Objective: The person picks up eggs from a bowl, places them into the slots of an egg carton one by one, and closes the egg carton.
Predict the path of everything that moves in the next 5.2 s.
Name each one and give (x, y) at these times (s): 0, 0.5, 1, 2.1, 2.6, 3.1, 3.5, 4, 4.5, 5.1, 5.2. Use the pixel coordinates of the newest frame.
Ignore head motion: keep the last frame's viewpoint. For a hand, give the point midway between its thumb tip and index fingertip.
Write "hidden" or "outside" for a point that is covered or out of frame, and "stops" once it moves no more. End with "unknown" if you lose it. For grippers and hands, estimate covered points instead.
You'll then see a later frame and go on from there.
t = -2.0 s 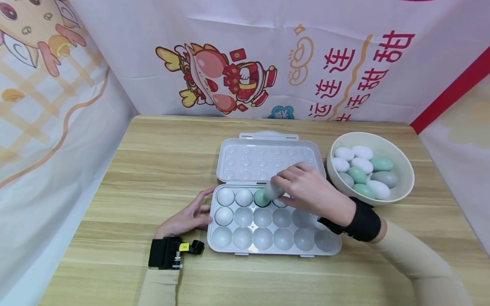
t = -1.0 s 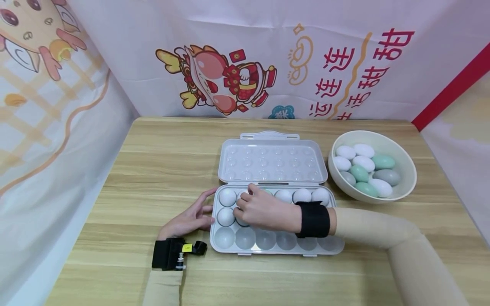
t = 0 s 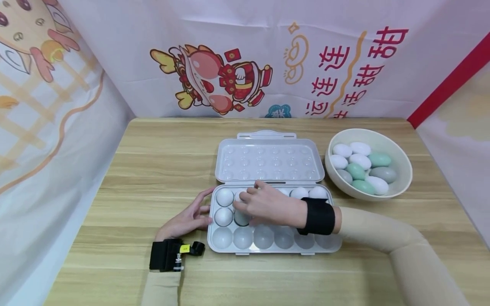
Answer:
green egg: (355, 172) (355, 172) (355, 172) (355, 172) (353, 167) (351, 169) (354, 168) (355, 164) (359, 163) (338, 166) (333, 167)
right hand: (241, 214) (264, 196) (294, 176) (341, 166) (344, 168) (347, 171) (347, 170) (349, 166) (350, 164) (331, 169) (328, 170)

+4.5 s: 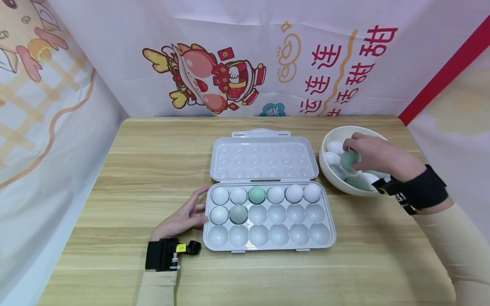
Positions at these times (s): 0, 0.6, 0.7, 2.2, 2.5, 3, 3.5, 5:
green egg: (350, 160) (329, 163) (324, 164) (279, 198) (268, 205) (256, 213) stops
right hand: (342, 161) (324, 166) (321, 167) (275, 199) (266, 205) (256, 211) (257, 213) (303, 175)

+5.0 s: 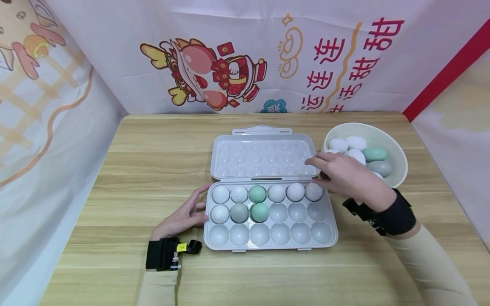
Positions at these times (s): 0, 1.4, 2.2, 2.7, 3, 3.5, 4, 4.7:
white egg: (356, 156) (354, 157) (353, 156) (353, 157) (354, 158) (354, 154) (356, 153) (338, 165)
right hand: (305, 173) (343, 153) (345, 157) (346, 158) (347, 159) (349, 156) (350, 157) (332, 169)

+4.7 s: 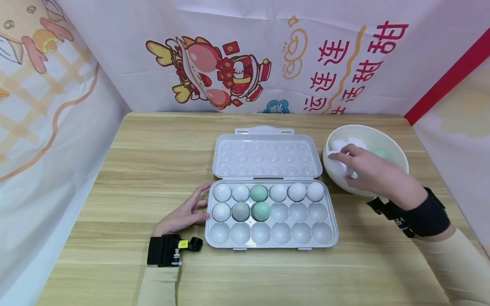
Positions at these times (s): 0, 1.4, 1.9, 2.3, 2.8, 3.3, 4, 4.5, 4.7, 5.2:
white egg: (339, 166) (279, 211) stops
right hand: (333, 169) (277, 210) (278, 211) (276, 210) (286, 199) (307, 178) (331, 164) (335, 157) (331, 157) (328, 158)

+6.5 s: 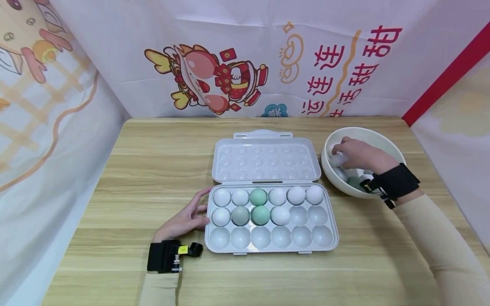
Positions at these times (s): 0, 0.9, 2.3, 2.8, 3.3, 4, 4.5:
white egg: (338, 159) (344, 162) (304, 205) (298, 213) stops
right hand: (332, 162) (336, 167) (302, 206) (293, 216) (292, 217) (291, 217) (301, 199)

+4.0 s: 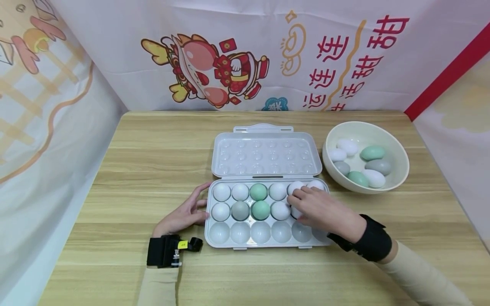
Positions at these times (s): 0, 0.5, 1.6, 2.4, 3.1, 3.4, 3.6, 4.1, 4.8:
white egg: (348, 147) (348, 147) (348, 147) (346, 145) (347, 147) (350, 147) (351, 147) (352, 155) (330, 180)
right hand: (291, 213) (302, 194) (335, 154) (337, 147) (341, 150) (342, 150) (344, 151) (344, 159) (323, 182)

